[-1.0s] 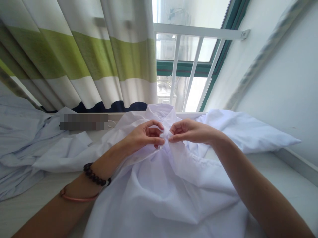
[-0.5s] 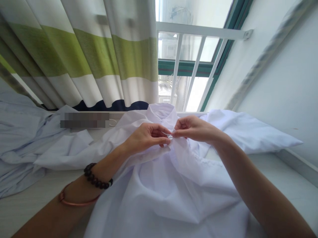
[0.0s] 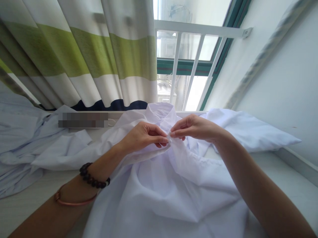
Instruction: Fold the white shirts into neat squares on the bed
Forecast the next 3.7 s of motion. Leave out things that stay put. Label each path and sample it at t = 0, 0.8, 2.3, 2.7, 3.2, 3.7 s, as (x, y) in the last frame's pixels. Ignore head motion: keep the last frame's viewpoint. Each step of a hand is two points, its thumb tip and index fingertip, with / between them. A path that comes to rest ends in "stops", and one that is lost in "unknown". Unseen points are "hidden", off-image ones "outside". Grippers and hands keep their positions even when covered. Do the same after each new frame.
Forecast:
left hand: (170, 142)/(168, 140) (169, 144)/(168, 143) (166, 141)/(163, 141) (163, 137)/(162, 140) stops
right hand: (172, 137)/(170, 138) (174, 142)/(170, 142) (166, 139)/(171, 134) (164, 134)/(165, 132) (166, 138)/(166, 134) (169, 142)/(176, 146)

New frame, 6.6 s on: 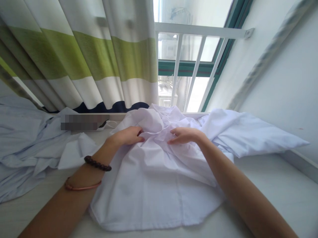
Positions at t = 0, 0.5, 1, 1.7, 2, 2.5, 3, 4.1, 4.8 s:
white button-up shirt: (165, 159) (169, 168) (166, 169) (167, 171) (168, 169) (168, 169) (167, 172) stops
left hand: (146, 139)/(146, 137) (151, 136)/(151, 138) (147, 151)/(144, 151) (157, 152)/(167, 145) (146, 140)/(142, 140) (149, 129)/(144, 132) (164, 146)/(159, 147) (163, 150)/(161, 153) (164, 151)/(161, 153)
right hand: (168, 144)/(169, 140) (177, 147)/(182, 149) (174, 146)/(173, 146) (170, 145)/(172, 143) (182, 126)/(185, 128) (187, 120)/(195, 127) (170, 144)/(180, 146) (168, 150)/(165, 151) (169, 151)/(171, 150)

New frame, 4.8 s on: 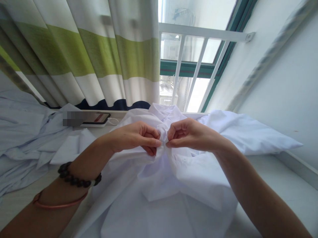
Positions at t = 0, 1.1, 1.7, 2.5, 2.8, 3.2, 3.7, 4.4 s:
left hand: (164, 147)/(161, 149) (167, 146)/(162, 150) (168, 146)/(161, 150) (168, 147)/(162, 151) (168, 146)/(161, 149) (167, 146)/(161, 150) (167, 147)/(161, 151) (163, 140)/(156, 151)
right hand: (169, 147)/(171, 146) (172, 147)/(167, 141) (170, 145)/(167, 144) (165, 150)/(169, 149) (168, 148)/(170, 148) (167, 150)/(168, 148) (167, 151)/(169, 151) (166, 140)/(166, 145)

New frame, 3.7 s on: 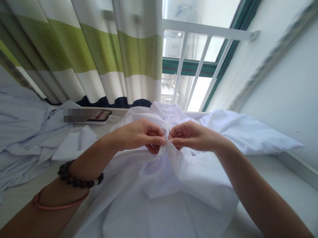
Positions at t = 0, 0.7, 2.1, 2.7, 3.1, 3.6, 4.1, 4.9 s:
white button-up shirt: (167, 167) (167, 166) (167, 167) (168, 166) (167, 165) (168, 164) (171, 163) (175, 159)
left hand: (170, 145)/(164, 148) (166, 137)/(159, 149) (164, 138)/(157, 146) (166, 138)/(162, 144) (167, 140)/(162, 149) (162, 143)/(159, 150) (166, 136)/(163, 144) (172, 134)/(164, 141)
right hand: (170, 149)/(172, 149) (168, 138)/(168, 143) (168, 138)/(169, 144) (169, 139)/(173, 147) (169, 141)/(173, 150) (165, 146)/(169, 152) (169, 141)/(171, 147) (171, 132)/(175, 141)

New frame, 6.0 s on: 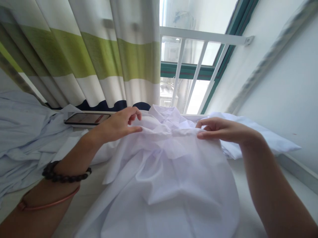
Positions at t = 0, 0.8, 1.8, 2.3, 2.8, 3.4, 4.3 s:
left hand: (143, 129)/(139, 122) (145, 135)/(138, 138) (156, 155)/(151, 148) (174, 155)/(170, 152) (160, 144)/(159, 139) (143, 120)/(140, 116) (152, 145)/(150, 150)
right hand: (200, 138)/(201, 140) (205, 127)/(209, 131) (192, 149)/(190, 150) (189, 138)/(197, 140) (182, 143)/(183, 144) (216, 113)/(216, 116) (205, 114)/(207, 125)

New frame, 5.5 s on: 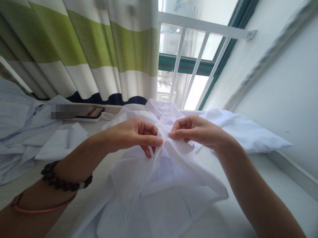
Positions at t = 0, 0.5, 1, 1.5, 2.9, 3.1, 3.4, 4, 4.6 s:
left hand: (166, 146)/(157, 147) (168, 145)/(159, 147) (164, 133)/(158, 139) (160, 135)/(152, 140) (166, 140)/(161, 145) (166, 140)/(162, 145) (168, 141)/(164, 145) (164, 146)/(162, 143) (164, 144)/(161, 144)
right hand: (170, 139)/(174, 140) (176, 127)/(172, 119) (175, 129)/(177, 128) (171, 133)/(174, 129) (169, 138)/(161, 128) (170, 140)/(162, 130) (169, 139)/(164, 134) (167, 141)/(169, 133) (165, 139)/(171, 147)

